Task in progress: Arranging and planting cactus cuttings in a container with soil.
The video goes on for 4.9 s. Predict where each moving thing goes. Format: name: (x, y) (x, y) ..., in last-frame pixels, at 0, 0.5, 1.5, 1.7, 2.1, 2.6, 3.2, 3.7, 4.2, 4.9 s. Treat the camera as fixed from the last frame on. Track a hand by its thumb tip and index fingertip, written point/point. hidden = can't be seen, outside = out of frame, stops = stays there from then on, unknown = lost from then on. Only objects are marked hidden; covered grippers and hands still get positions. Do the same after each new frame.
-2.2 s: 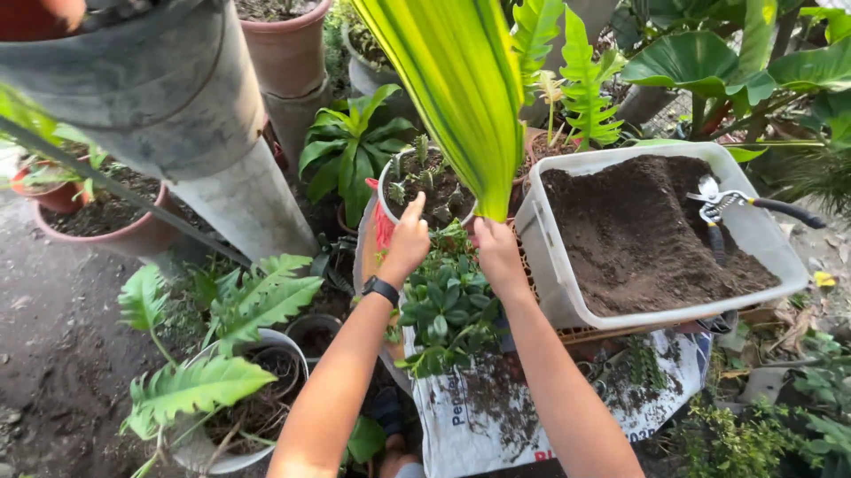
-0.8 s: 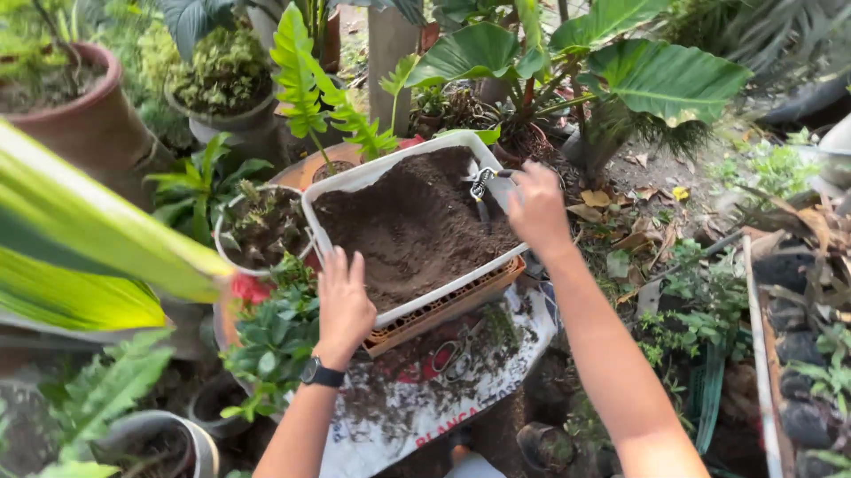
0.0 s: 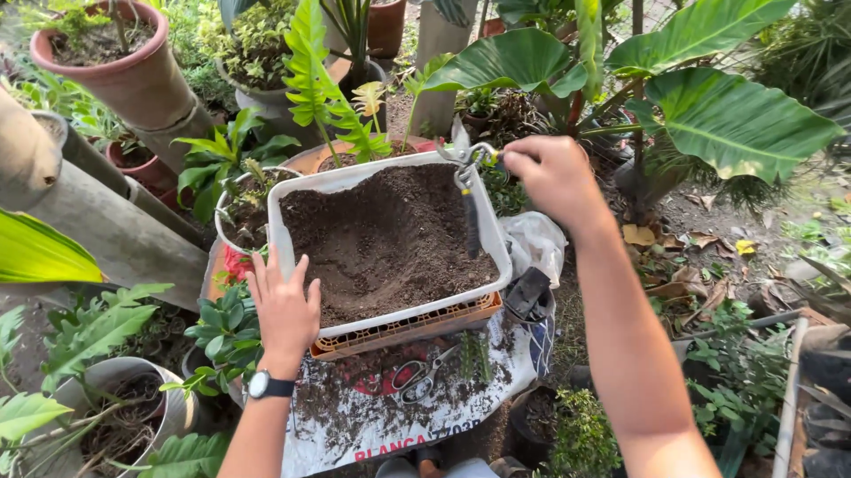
pruning shears with black handles: (469, 162) (432, 246) (578, 271) (518, 263) (456, 269) (456, 263) (465, 260) (466, 258) (471, 260) (469, 272)
left hand: (318, 283)/(308, 260) (431, 258)/(430, 240) (508, 313)/(516, 258) (469, 286)/(468, 246) (460, 280)/(450, 269) (460, 281)/(460, 268) (455, 277)/(453, 266) (454, 280)/(456, 268) (450, 285)/(449, 268) (467, 284)/(461, 279)
right hand: (508, 161)/(506, 153) (461, 263)/(454, 243) (531, 273)/(514, 261) (500, 271)/(479, 264) (461, 289)/(455, 288) (468, 285)/(457, 281) (489, 263)/(448, 278) (487, 271)/(445, 277) (482, 278)/(454, 270) (471, 290)/(462, 287)

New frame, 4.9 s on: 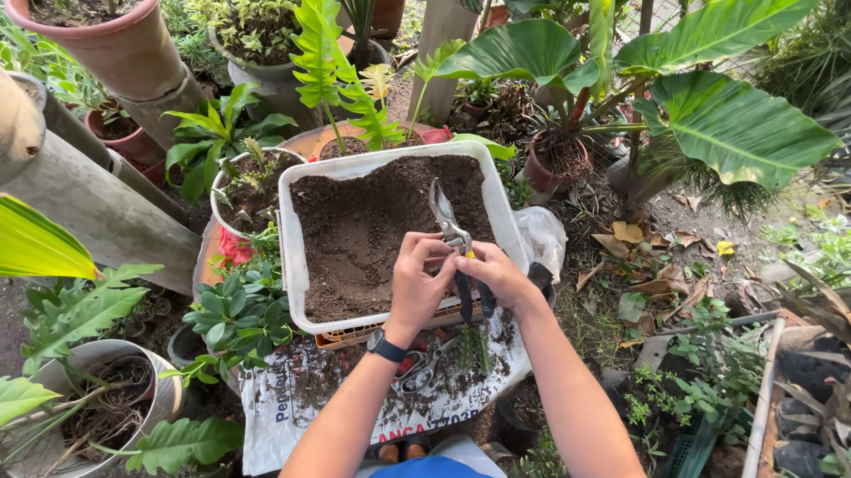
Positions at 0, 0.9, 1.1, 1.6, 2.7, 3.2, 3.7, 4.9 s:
pruning shears with black handles: (457, 240) (493, 329) (493, 324) (500, 314) hidden (487, 297) stops
left hand: (456, 254)/(449, 249) (476, 286)/(469, 267) (472, 280)/(466, 266) (469, 272)/(462, 264) (299, 227)/(301, 206) (286, 227)/(293, 212) (323, 202)/(319, 180) (317, 190)/(328, 170)
right hand: (459, 260)/(450, 258) (497, 339)/(492, 347) (487, 326)/(491, 326) (500, 313)/(504, 303) (365, 260)/(377, 235) (376, 182)/(401, 140) (429, 161)/(451, 141) (326, 276)/(306, 259)

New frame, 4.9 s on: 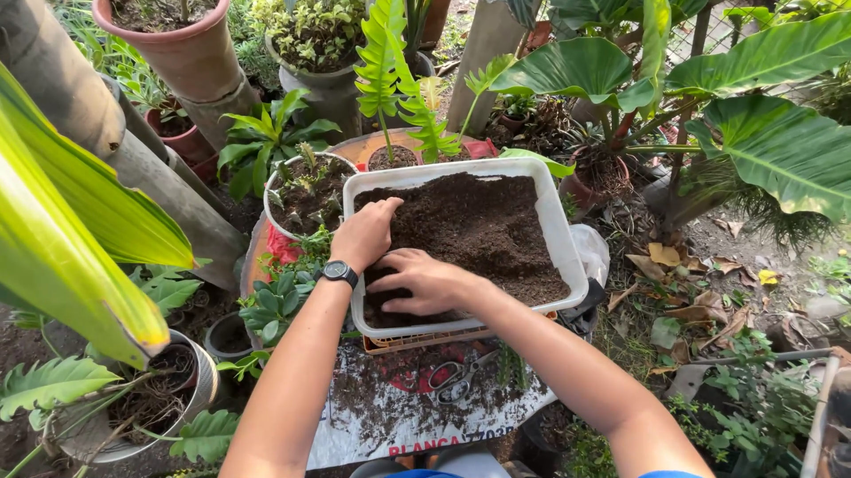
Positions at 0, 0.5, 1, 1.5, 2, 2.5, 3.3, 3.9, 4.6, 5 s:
right hand: (387, 312)/(369, 290) (468, 284)/(464, 274) (477, 246)/(458, 216) (433, 206)/(424, 199) (515, 217)/(515, 209) (503, 294)/(493, 277) (431, 313)/(403, 312) (548, 308)/(533, 317) (493, 308)/(477, 293) (526, 289)/(516, 295)

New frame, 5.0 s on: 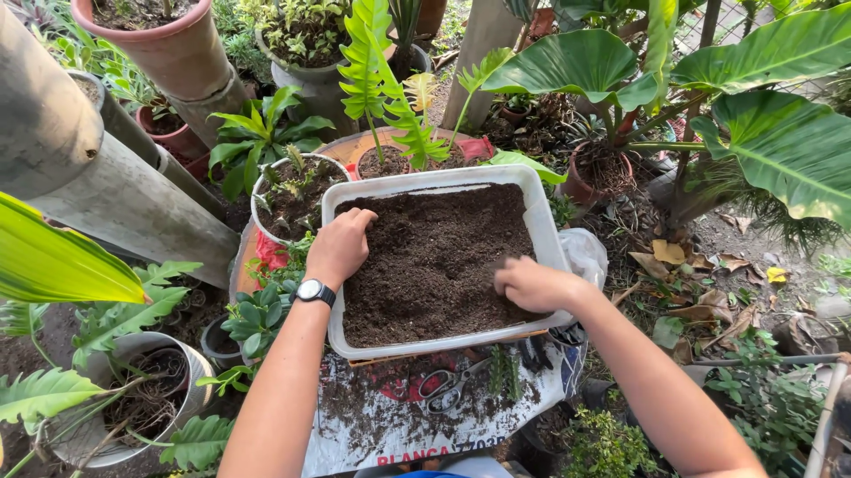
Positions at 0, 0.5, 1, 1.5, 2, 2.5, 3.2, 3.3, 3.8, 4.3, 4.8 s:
small black plastic planting bag: (586, 307) (586, 307) (586, 307) (586, 307) (586, 307) (586, 307) (586, 307) (586, 307) (586, 307) (567, 302) (643, 250)
left hand: (363, 226)/(372, 219) (362, 225)/(368, 217) (378, 226)/(375, 219) (415, 229)/(422, 224) (402, 242)/(393, 242) (356, 260)/(361, 234) (376, 278)/(377, 267) (377, 281)/(376, 269) (478, 319)/(475, 299) (480, 310)/(476, 301) (486, 311)/(483, 306)
right hand: (513, 295)/(504, 301) (432, 258)/(417, 237) (455, 249)/(445, 221) (459, 228)/(457, 216) (451, 216)/(456, 211) (394, 300)/(376, 261) (461, 282)/(441, 270) (469, 259)/(471, 250) (559, 290)/(552, 267) (584, 292)/(593, 279) (659, 248)/(665, 244)

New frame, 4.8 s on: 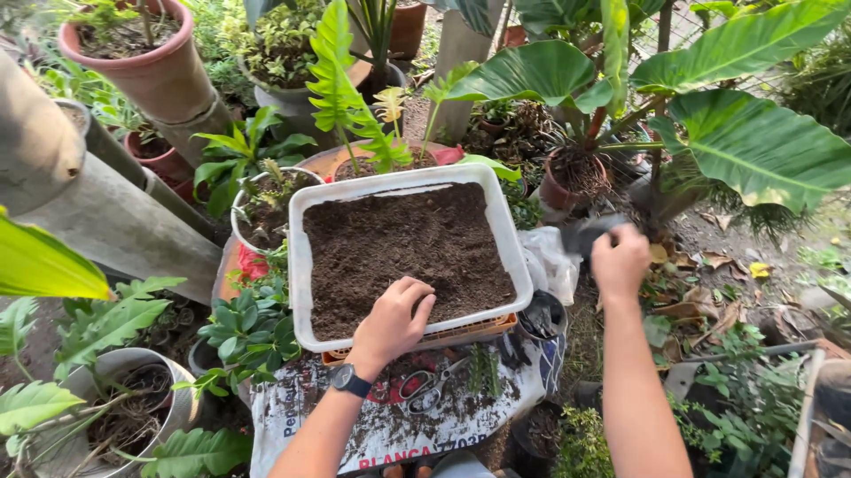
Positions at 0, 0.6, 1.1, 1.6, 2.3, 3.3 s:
small black plastic planting bag: (589, 236) (352, 255) (353, 261) (365, 262) (365, 263) (373, 269)
left hand: (431, 297)/(431, 293) (343, 253)/(320, 230) (347, 264)/(341, 245) (356, 258)/(361, 247) (352, 250)/(357, 237) (365, 269)/(372, 244)
right hand: (606, 235)/(613, 231) (380, 278)/(384, 268) (375, 276)/(380, 257) (388, 271)/(389, 260) (371, 294)/(369, 263) (396, 278)/(388, 261)

